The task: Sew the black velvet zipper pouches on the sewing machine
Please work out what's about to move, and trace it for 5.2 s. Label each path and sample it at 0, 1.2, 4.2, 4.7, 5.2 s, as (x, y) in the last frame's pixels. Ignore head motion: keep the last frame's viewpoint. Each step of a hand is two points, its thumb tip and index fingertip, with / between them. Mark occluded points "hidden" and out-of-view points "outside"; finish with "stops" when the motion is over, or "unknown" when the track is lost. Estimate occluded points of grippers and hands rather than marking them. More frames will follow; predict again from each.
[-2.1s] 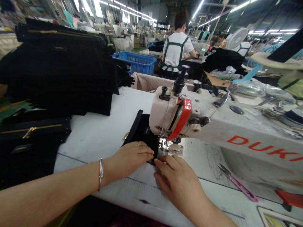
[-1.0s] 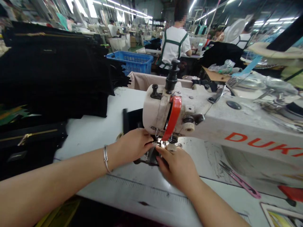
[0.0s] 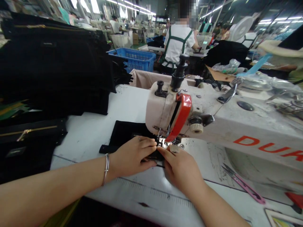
black velvet zipper pouch: (133, 140) (131, 131) (43, 53) stops
black velvet zipper pouch: (20, 153) (20, 153) (20, 153) (39, 156) (16, 157)
left hand: (155, 162)/(158, 151) (156, 147)/(156, 148) outside (61, 131)/(61, 125) (25, 126)/(33, 120)

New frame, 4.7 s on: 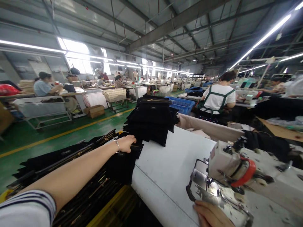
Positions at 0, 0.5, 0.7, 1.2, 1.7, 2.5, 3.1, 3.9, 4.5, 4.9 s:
black velvet zipper pouch: (124, 161) (124, 158) (128, 159) (131, 133) (170, 221) outside outside (182, 182) (184, 176) (184, 178)
left hand: (134, 148)/(135, 144) (128, 141)/(132, 139) (131, 142)/(136, 138) (126, 123)/(129, 112) (172, 200)/(175, 187) (198, 224)/(199, 212) (196, 213)/(194, 215) (202, 191)/(211, 190) (202, 189)/(213, 190) (202, 191)/(213, 192)

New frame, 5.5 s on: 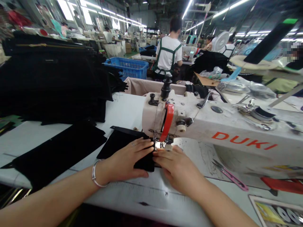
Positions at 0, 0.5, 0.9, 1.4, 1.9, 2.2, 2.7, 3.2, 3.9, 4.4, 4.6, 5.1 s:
black velvet zipper pouch: (128, 148) (129, 147) (129, 147) (131, 142) (131, 139) (132, 132) (132, 127) (132, 126) (135, 125) (127, 169) (133, 182) (131, 176)
left hand: (148, 171)/(155, 149) (145, 160)/(154, 155) (147, 166)/(155, 163) (146, 163)/(153, 164) (146, 161)/(152, 161) (149, 151)/(153, 151) (152, 141)/(153, 142) (148, 144)/(154, 143) (121, 136)/(128, 130) (143, 161)/(151, 153) (146, 165)/(154, 150) (145, 169)/(154, 156)
right hand: (165, 165)/(153, 163) (159, 163)/(157, 162) (153, 176)/(150, 175) (155, 172)/(152, 169) (156, 172)/(151, 163) (156, 170)/(152, 159) (156, 168)/(151, 156) (156, 167)/(151, 156) (156, 164)/(150, 156) (155, 167)/(150, 159) (156, 167)/(150, 161) (157, 169)/(150, 159)

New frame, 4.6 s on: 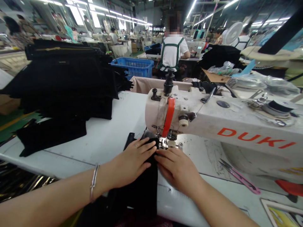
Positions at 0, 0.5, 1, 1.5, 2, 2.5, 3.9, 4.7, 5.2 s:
black velvet zipper pouch: (137, 177) (135, 171) (140, 162) (140, 163) (139, 161) (140, 154) (142, 134) (143, 122) (130, 142)
left hand: (150, 161)/(158, 147) (148, 166)/(158, 153) (135, 184)/(145, 182) (130, 181)/(143, 177) (129, 190)/(148, 185) (141, 189)/(151, 188) (149, 156)/(156, 159) (153, 138)/(157, 142) (151, 152)/(154, 148)
right hand: (160, 164)/(153, 158) (161, 166)/(153, 156) (157, 203)/(156, 203) (154, 205)/(147, 197) (153, 201)/(148, 199) (155, 202)/(149, 195) (161, 167)/(156, 160) (163, 154)/(159, 146) (163, 157)/(159, 151)

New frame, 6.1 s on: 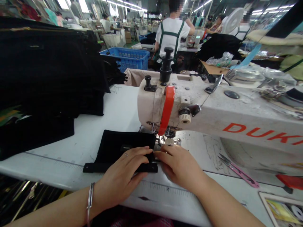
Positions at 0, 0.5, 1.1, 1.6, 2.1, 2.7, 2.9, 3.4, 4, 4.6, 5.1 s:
black velvet zipper pouch: (124, 151) (125, 152) (125, 152) (128, 145) (130, 138) (130, 124) (132, 123) (127, 128) (128, 126) (130, 125) (126, 144)
left hand: (143, 171)/(149, 166) (147, 175)/(155, 166) (147, 176)/(154, 168) (149, 166)/(156, 160) (150, 159)/(155, 154) (149, 142)/(152, 142) (148, 143)/(151, 143) (153, 142)/(154, 144) (153, 139)/(154, 140) (152, 140)/(154, 141) (125, 196)/(134, 156)
right hand: (163, 161)/(153, 155) (163, 164)/(155, 164) (164, 160)/(154, 151) (165, 160)/(156, 158) (164, 158)/(154, 149) (167, 149)/(163, 145) (165, 147)/(168, 153) (162, 149)/(156, 147) (163, 146)/(157, 144) (162, 147)/(156, 145) (166, 150)/(162, 141)

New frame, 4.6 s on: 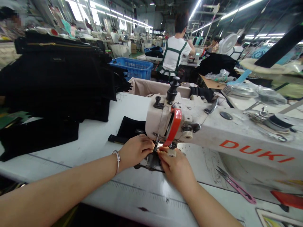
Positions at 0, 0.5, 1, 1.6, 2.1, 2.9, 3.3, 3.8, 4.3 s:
black velvet zipper pouch: (133, 132) (127, 151) (126, 148) (130, 140) (127, 144) (128, 141) (126, 157) (130, 162) (129, 163)
left hand: (153, 149)/(154, 150) (124, 206)/(134, 164) (129, 164)/(133, 157) (139, 155)/(146, 149) (141, 159)/(148, 153) (137, 156)/(146, 150) (143, 171)/(150, 159) (149, 178)/(154, 166) (152, 179)/(155, 166)
right hand: (162, 156)/(157, 153) (166, 160)/(162, 151) (162, 161)/(156, 155) (163, 157)/(157, 153) (179, 162)/(177, 154) (192, 167)/(187, 156) (166, 156)/(160, 144) (164, 155)/(158, 144) (159, 154)/(156, 142)

